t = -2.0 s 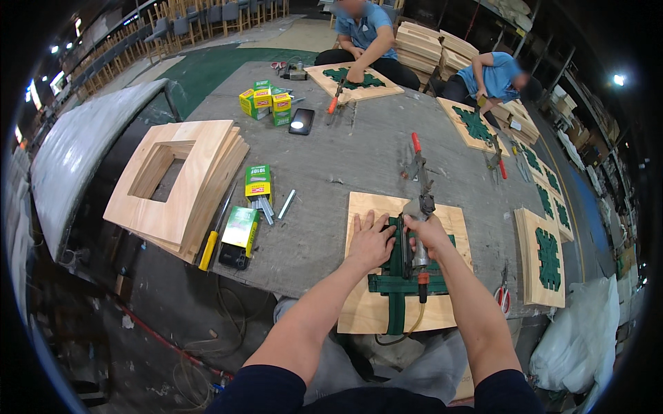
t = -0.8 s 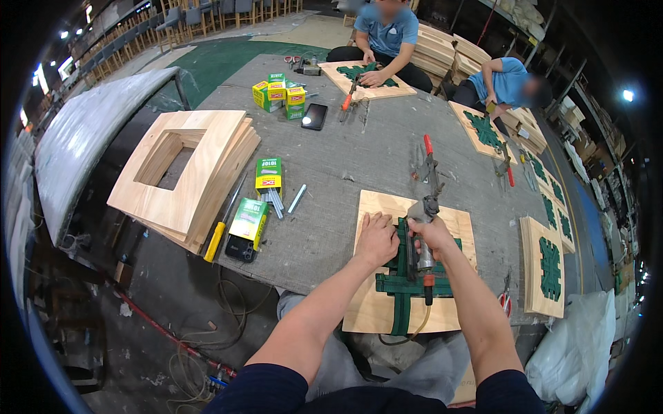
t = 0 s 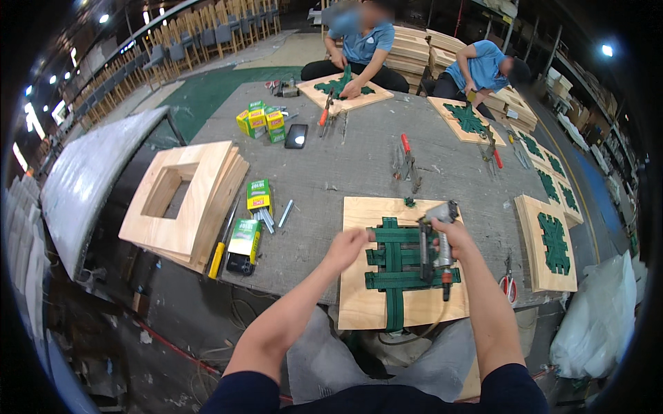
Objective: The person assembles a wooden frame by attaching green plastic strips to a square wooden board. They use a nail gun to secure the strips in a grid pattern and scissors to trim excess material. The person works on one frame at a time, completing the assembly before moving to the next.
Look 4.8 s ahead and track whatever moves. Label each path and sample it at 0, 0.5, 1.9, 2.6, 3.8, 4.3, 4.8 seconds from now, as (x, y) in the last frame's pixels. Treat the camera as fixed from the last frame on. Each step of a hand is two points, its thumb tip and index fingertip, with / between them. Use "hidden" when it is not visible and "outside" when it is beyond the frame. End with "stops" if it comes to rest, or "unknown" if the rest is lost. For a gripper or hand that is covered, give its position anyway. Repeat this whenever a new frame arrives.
pneumatic staple gun: (439, 243) (465, 250) stops
long green webbing strap: (395, 312) (391, 320) (388, 322) (389, 327) (386, 320) stops
left hand: (366, 238)/(371, 240) (392, 339)/(379, 322) (378, 327)/(401, 299) (377, 329)/(399, 309) (377, 350)/(396, 334) (390, 334)/(386, 331) (390, 327)/(390, 308)
right hand: (429, 216)/(430, 220) (468, 237)/(474, 237) (385, 321)/(378, 331) (386, 333)/(378, 342) (384, 335)/(380, 345) (378, 335)/(374, 336) (463, 272)/(465, 269)

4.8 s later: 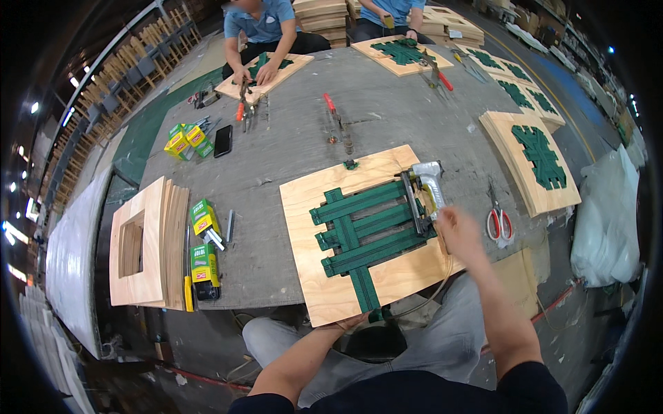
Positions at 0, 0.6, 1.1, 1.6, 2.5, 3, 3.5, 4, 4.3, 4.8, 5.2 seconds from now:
pneumatic staple gun: (427, 195) (455, 219) (397, 306) (386, 307) (377, 316) (401, 315) (414, 321) (386, 311) (377, 313) (372, 315) (361, 319)
long green webbing strap: (369, 300) (378, 296) (384, 295) (384, 291) (385, 295) (383, 289) (361, 301) (354, 284) stops
left hand: (378, 303)/(374, 282) (379, 299)/(376, 280) (380, 298)/(376, 278) (352, 277)/(368, 270) (381, 294)/(383, 283) (389, 300)/(386, 291) (364, 275)/(371, 280) (357, 229)/(364, 235) stops
right hand: (438, 226)/(442, 220) (445, 205)/(451, 196) (384, 294)/(385, 294) (378, 299)/(380, 295) (372, 302)/(375, 299) (398, 293)/(402, 291) (402, 298)/(406, 294) (378, 285)/(383, 286) (375, 286)/(381, 288) (373, 290)/(381, 288) (367, 293)/(375, 291)

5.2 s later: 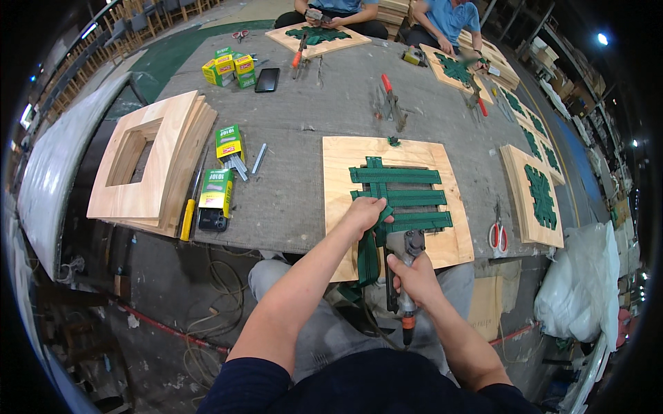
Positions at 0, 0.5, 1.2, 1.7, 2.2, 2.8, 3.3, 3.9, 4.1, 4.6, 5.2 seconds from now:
pneumatic staple gun: (403, 273) (437, 275) (482, 222) (479, 220) (479, 220) (479, 220) (479, 220) (479, 220) (479, 220) (493, 212) (499, 218)
red-handled scissors: (498, 231) (498, 231) (498, 231) (493, 223) (504, 221) (428, 251) (415, 247) (503, 221) (509, 233) stops
long green webbing strap: (368, 254) (366, 253) (385, 253) (376, 252) (362, 258) (363, 251) (364, 256) (358, 312) (356, 298) (355, 294) (342, 296)
left hand: (386, 198)/(390, 208) (383, 198)/(385, 211) (389, 258)/(381, 246) (383, 259)/(373, 251) (373, 223)/(378, 230) (381, 203)/(381, 220) (385, 210)/(385, 228) (350, 277)/(359, 283) (335, 266)/(348, 277) (336, 263)/(345, 270) (332, 267)/(337, 275)
right hand: (388, 258)/(392, 258) (425, 250)/(423, 254) (459, 198)/(460, 208) (485, 236)/(495, 230) (500, 228)/(505, 213) (420, 261)/(422, 237) (409, 253)/(406, 235) (493, 226)/(501, 221) (470, 217)/(476, 217) (481, 207)/(493, 202) (481, 226)/(486, 221)

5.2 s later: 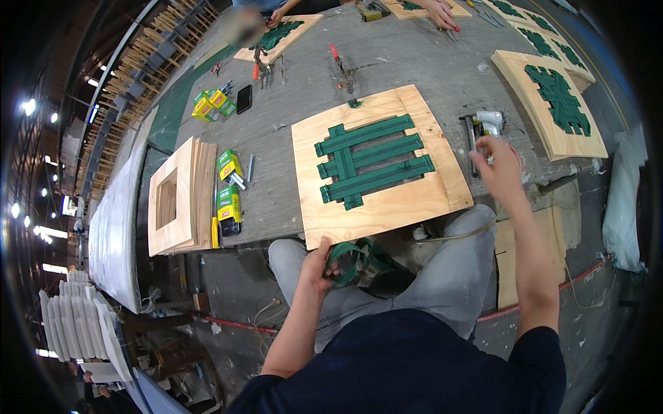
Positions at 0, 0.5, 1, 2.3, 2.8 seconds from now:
long green webbing strap: (346, 263) (345, 208) (414, 210) (410, 197) (397, 176)
left hand: (328, 237)/(338, 244) (338, 206)/(316, 172) (398, 167)/(394, 154) (404, 173)/(398, 172) (394, 160)/(390, 159)
right hand: (474, 156)/(480, 149) (362, 272)/(360, 256) (422, 253)/(422, 254) (413, 213)/(414, 199) (416, 158)/(396, 167)

